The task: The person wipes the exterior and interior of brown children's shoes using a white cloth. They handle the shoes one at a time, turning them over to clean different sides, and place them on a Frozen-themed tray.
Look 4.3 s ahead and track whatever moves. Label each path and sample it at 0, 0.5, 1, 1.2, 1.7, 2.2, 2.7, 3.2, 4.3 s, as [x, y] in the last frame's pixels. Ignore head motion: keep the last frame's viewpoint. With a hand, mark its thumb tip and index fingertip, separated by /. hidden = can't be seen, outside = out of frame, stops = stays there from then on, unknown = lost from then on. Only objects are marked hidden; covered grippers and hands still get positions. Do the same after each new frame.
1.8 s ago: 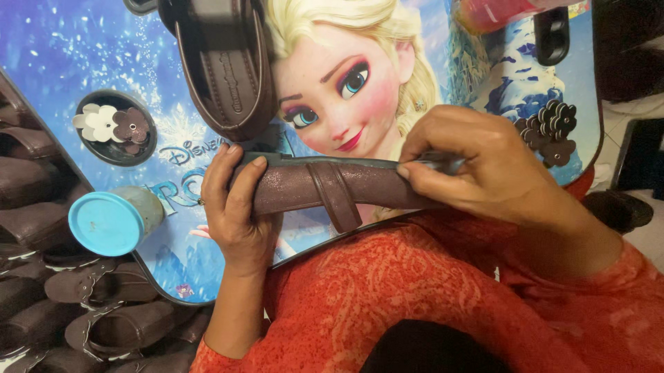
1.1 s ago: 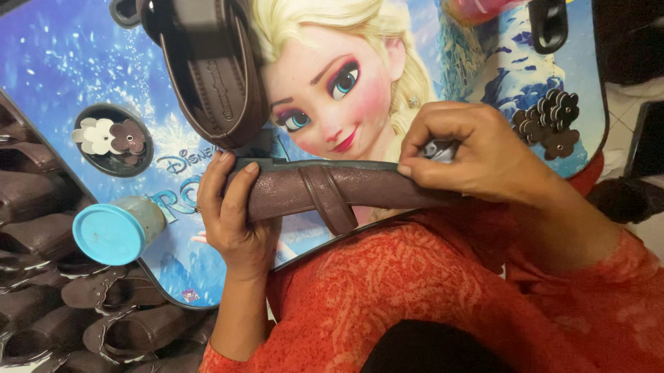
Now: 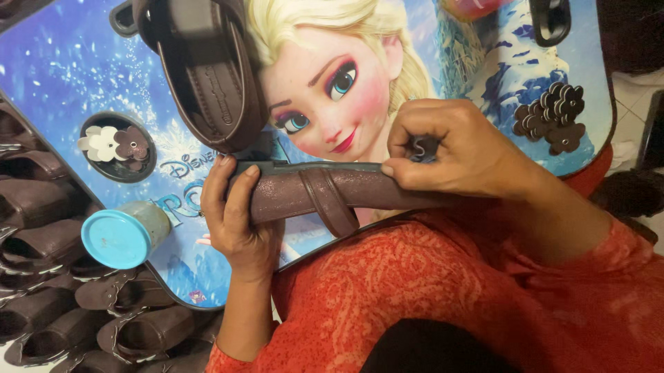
brown strapped shoe: [348, 190] [347, 190] [349, 191] [348, 192] [350, 181] [346, 195] [349, 181] [354, 197] [362, 199]
white cloth: [422, 148] [420, 153] [430, 150] [466, 156] [488, 125] [365, 163] [345, 137] [327, 164] [359, 138]
left hand: [276, 185]/[252, 170] [276, 187]/[252, 170] [276, 186]/[251, 170] [275, 187]/[251, 172] [274, 181]/[229, 162] [285, 182]/[248, 168] [282, 184]/[258, 148] [291, 181]/[274, 150] [290, 185]/[275, 154]
right hand: [396, 169]/[403, 158] [394, 170]/[397, 158] [397, 174]/[409, 161] [433, 173]/[420, 164] [456, 145]/[441, 135] [375, 184]/[344, 174] [338, 153]/[328, 142] [354, 180]/[325, 169] [333, 156]/[342, 144]

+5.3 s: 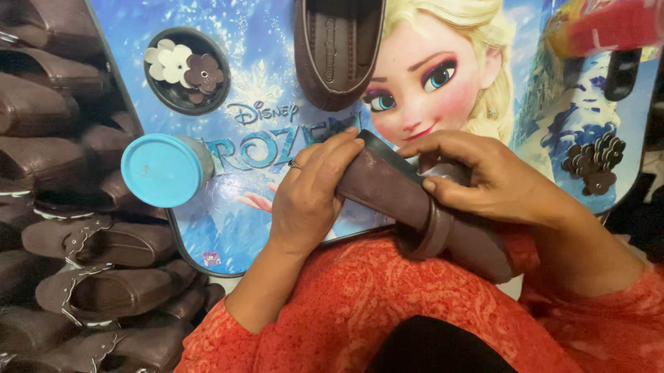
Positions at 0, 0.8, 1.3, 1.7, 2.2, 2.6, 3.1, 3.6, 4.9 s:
brown strapped shoe: [420, 205] [417, 217] [417, 217] [413, 216] [412, 214] [407, 217] [413, 223] [355, 191] [390, 166]
white cloth: [442, 171] [446, 199] [483, 253] [456, 229] [444, 231] [439, 230] [477, 256] [508, 187] [492, 194]
left hand: [339, 171]/[353, 139] [335, 176]/[350, 147] [336, 178]/[350, 146] [337, 178]/[350, 146] [337, 177]/[349, 146] [337, 176]/[348, 146] [336, 179]/[348, 150] [274, 160]/[250, 135] [480, 207]/[494, 140]
right hand: [432, 190]/[405, 155] [440, 207]/[426, 188] [506, 239]/[483, 223] [473, 215]/[442, 186] [436, 205]/[414, 181] [421, 198]/[413, 186] [479, 258]/[456, 222] [518, 190]/[523, 155] [492, 184]/[497, 174]

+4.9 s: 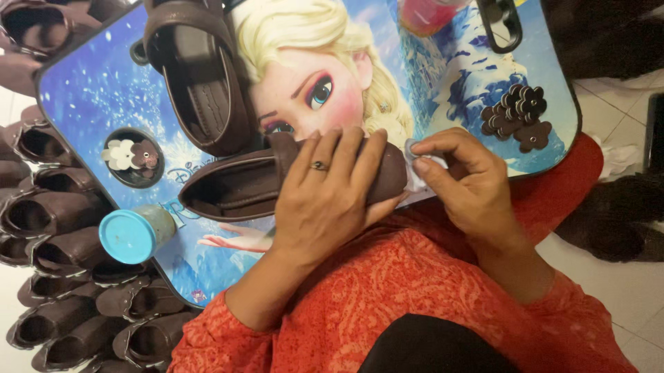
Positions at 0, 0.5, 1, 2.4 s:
brown strapped shoe: [290, 178] [271, 171] [273, 152] [299, 167]
white cloth: [423, 172] [384, 174] [396, 143] outside
left hand: [401, 189]/[375, 126] [390, 188]/[338, 109] [310, 125]/[328, 83] [433, 207]/[369, 93]
right hand: [420, 162]/[421, 151] [394, 165]/[395, 156] [418, 115]/[414, 113] outside

